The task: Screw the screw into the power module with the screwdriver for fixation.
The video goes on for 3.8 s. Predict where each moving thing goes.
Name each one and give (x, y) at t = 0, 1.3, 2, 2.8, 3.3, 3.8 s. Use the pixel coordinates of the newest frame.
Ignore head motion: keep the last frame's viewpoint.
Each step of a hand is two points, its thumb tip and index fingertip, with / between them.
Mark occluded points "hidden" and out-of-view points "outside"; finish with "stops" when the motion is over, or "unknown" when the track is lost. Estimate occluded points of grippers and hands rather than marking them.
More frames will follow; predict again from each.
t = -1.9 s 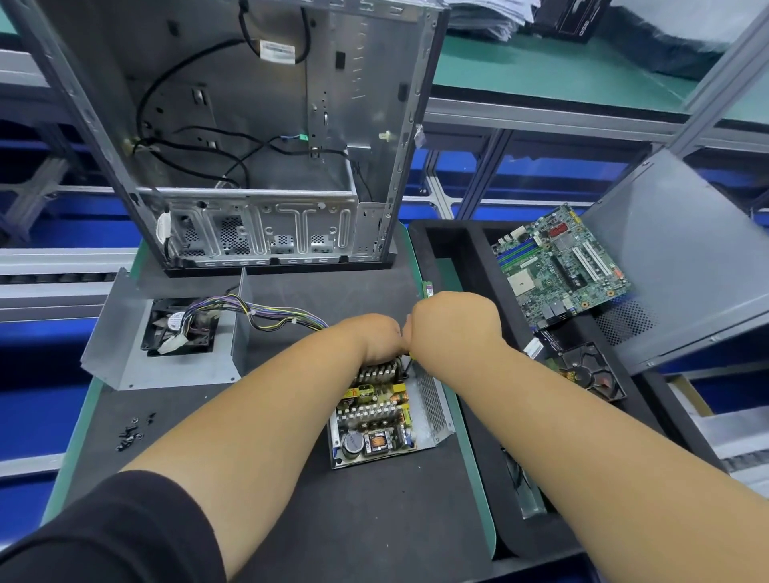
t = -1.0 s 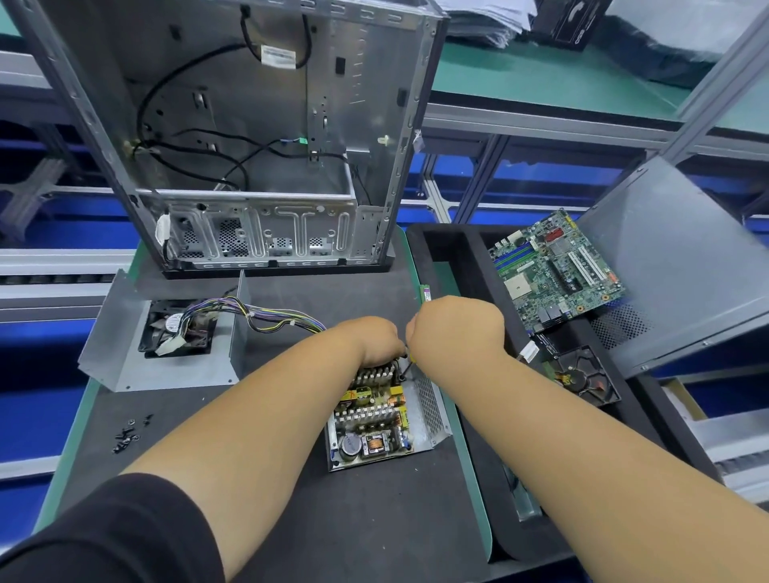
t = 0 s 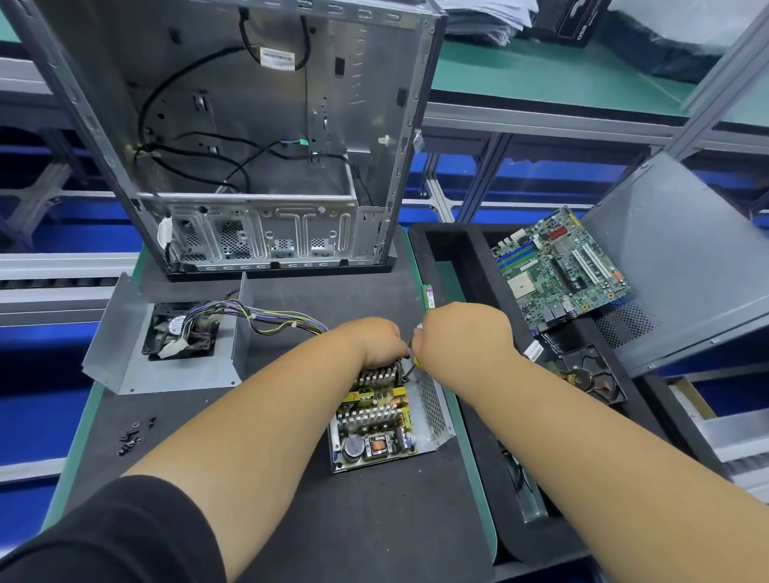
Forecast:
yellow and black screwdriver: (417, 359) (419, 356) (423, 358) (431, 294) (324, 312) (268, 324)
left hand: (405, 349)/(394, 357) (401, 348)/(390, 355) (406, 345)/(393, 344) (291, 305)/(308, 299) (114, 430)/(127, 421) (155, 415)/(142, 418)
right hand: (428, 330)/(436, 337) (432, 339)/(422, 323) (425, 342)/(428, 329) (438, 337)/(415, 308) (312, 341)/(319, 352) (261, 356)/(260, 359)

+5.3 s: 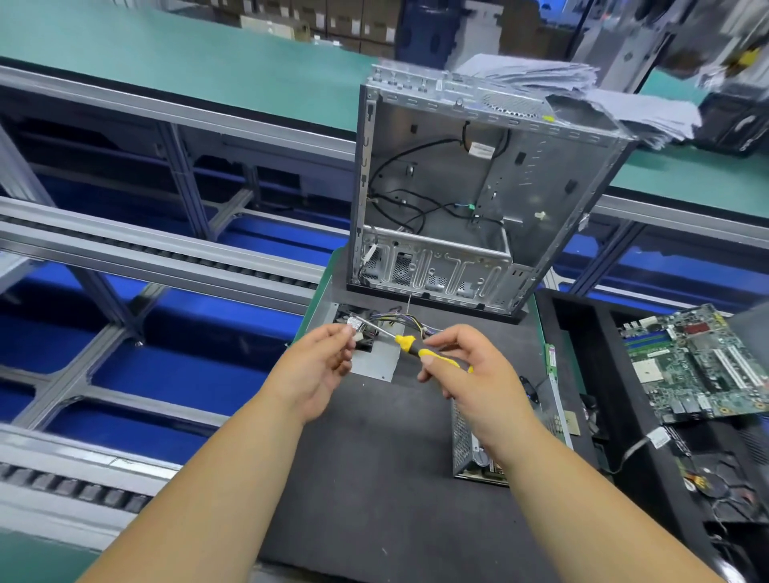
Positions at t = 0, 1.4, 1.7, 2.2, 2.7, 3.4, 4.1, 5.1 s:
yellow and black screwdriver: (408, 344) (468, 385) (535, 397) (626, 408) (636, 422) (637, 383) (510, 325) (460, 297)
metal power supply module with circuit board: (493, 441) (493, 441) (493, 441) (493, 441) (493, 441) (519, 437) (533, 440) (514, 437)
small black screw: (354, 320) (402, 360) (453, 365) (537, 386) (567, 406) (594, 338) (483, 272) (418, 263)
left hand: (351, 330)/(354, 333) (397, 361)/(407, 358) (446, 366)/(458, 361) (527, 390)/(545, 383) (553, 408)/(580, 404) (478, 425)/(452, 396) (385, 377)/(384, 369) (388, 379)/(393, 375)
right hand: (423, 357)/(426, 348) (491, 390)/(484, 390) (557, 400)/(550, 402) (650, 405)/(642, 416) (648, 421)/(649, 438) (645, 389)/(636, 396) (517, 335)/(513, 342) (453, 314)/(459, 317)

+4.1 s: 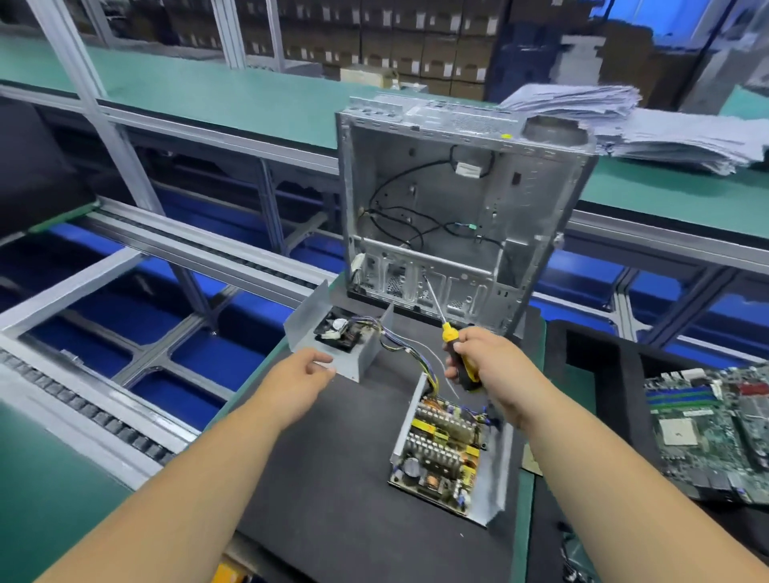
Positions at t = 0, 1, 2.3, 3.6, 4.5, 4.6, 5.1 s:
yellow and black screwdriver: (451, 334) (417, 305) (500, 348) (460, 354) (540, 394) (540, 399) (530, 393)
metal power supply module with circuit board: (452, 454) (443, 451) (412, 434) (421, 433) (451, 420) (450, 421) (442, 420)
small black screw: (427, 279) (381, 269) hidden (428, 316) (517, 338) (518, 343) (510, 336)
left hand: (332, 368)/(334, 362) (333, 371)/(339, 368) (401, 369)/(396, 355) (413, 376)/(392, 389) (426, 352)/(432, 363) (424, 353)/(432, 365) (473, 398)/(467, 389)
right hand: (458, 346)/(448, 352) (409, 320)/(414, 324) (482, 351)/(489, 366) (442, 364)/(458, 378) (520, 402)/(516, 413) (521, 405)/(515, 418) (501, 401)/(505, 414)

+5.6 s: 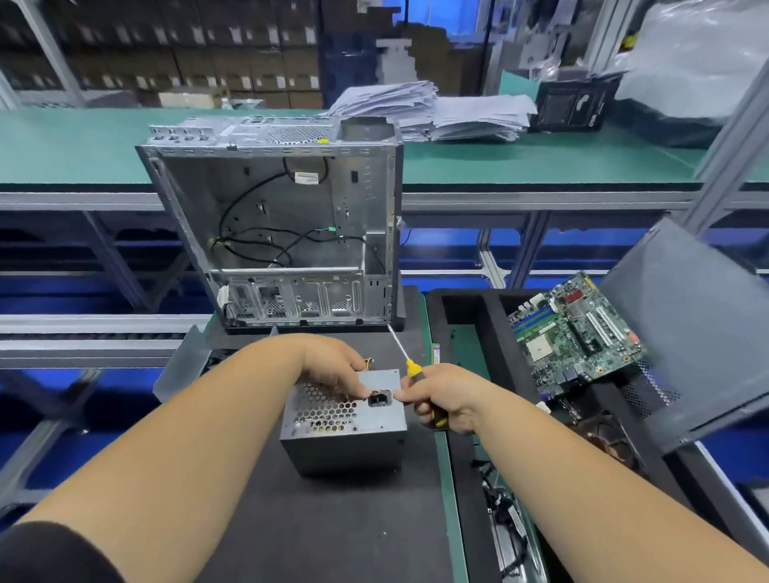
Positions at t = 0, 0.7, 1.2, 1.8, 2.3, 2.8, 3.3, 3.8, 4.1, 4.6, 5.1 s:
yellow and black screwdriver: (415, 370) (416, 367) (418, 368) (416, 372) (418, 365) (446, 308) (412, 341) (403, 349) (399, 349) (390, 349) (388, 347)
small black screw: (388, 325) (391, 320) (394, 321) (389, 326) (390, 321) (393, 285) (379, 382) (378, 391) stops
left hand: (367, 394)/(363, 394) (366, 391)/(369, 394) (377, 392)/(378, 398) (373, 383)/(378, 389) (380, 385)/(381, 395) stops
right hand: (395, 398)/(407, 390) (395, 393)/(402, 385) (396, 395)/(402, 385) (395, 396)/(400, 388) (403, 389)/(405, 388) (455, 318)/(459, 310) (415, 329)/(422, 339) (398, 337)/(409, 342) (395, 339)/(404, 342) (383, 339)/(402, 321) (380, 314)/(378, 303)

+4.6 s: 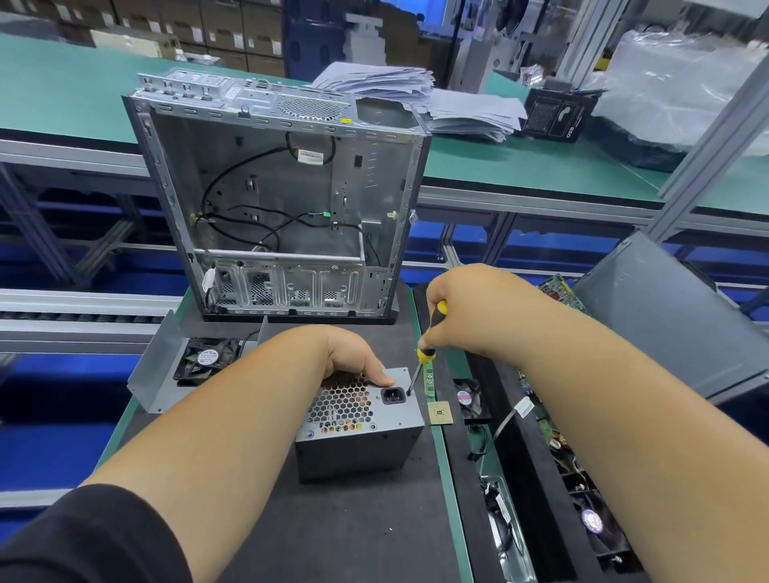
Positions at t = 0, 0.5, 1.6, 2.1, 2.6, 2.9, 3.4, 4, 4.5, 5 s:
right hand: (416, 339)/(443, 321) (416, 313)/(414, 301) (414, 303)/(407, 297) (418, 309)/(413, 295) (426, 312)/(420, 307) (403, 304)/(435, 321) (404, 308)/(413, 296) (411, 306)/(402, 302) (408, 306)/(391, 285) (408, 306)/(393, 284)

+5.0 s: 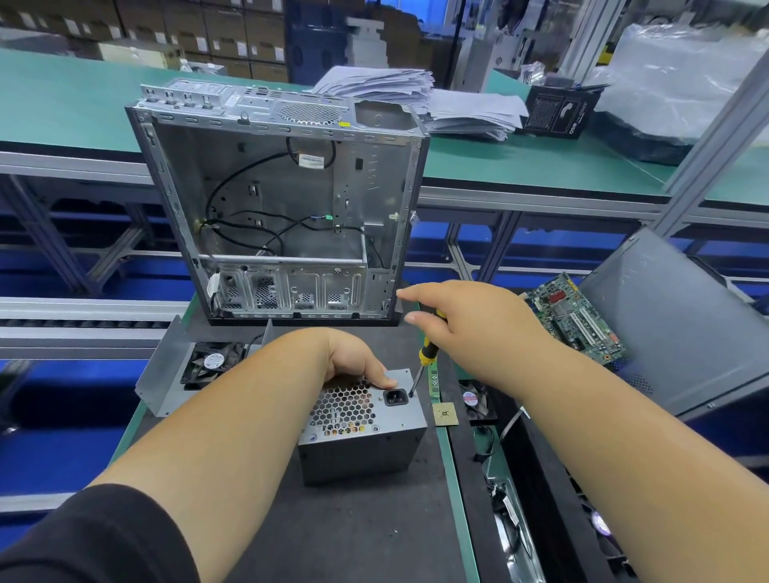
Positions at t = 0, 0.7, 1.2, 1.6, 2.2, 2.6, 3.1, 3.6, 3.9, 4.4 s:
right hand: (408, 307)/(393, 285) (423, 315)/(406, 295) (423, 313)/(410, 308) (406, 312)/(413, 314) (420, 315)/(405, 297) (416, 310)/(409, 305) (414, 308)/(407, 305) (415, 313)/(406, 310) (406, 314)/(398, 304) (409, 315)/(406, 312)

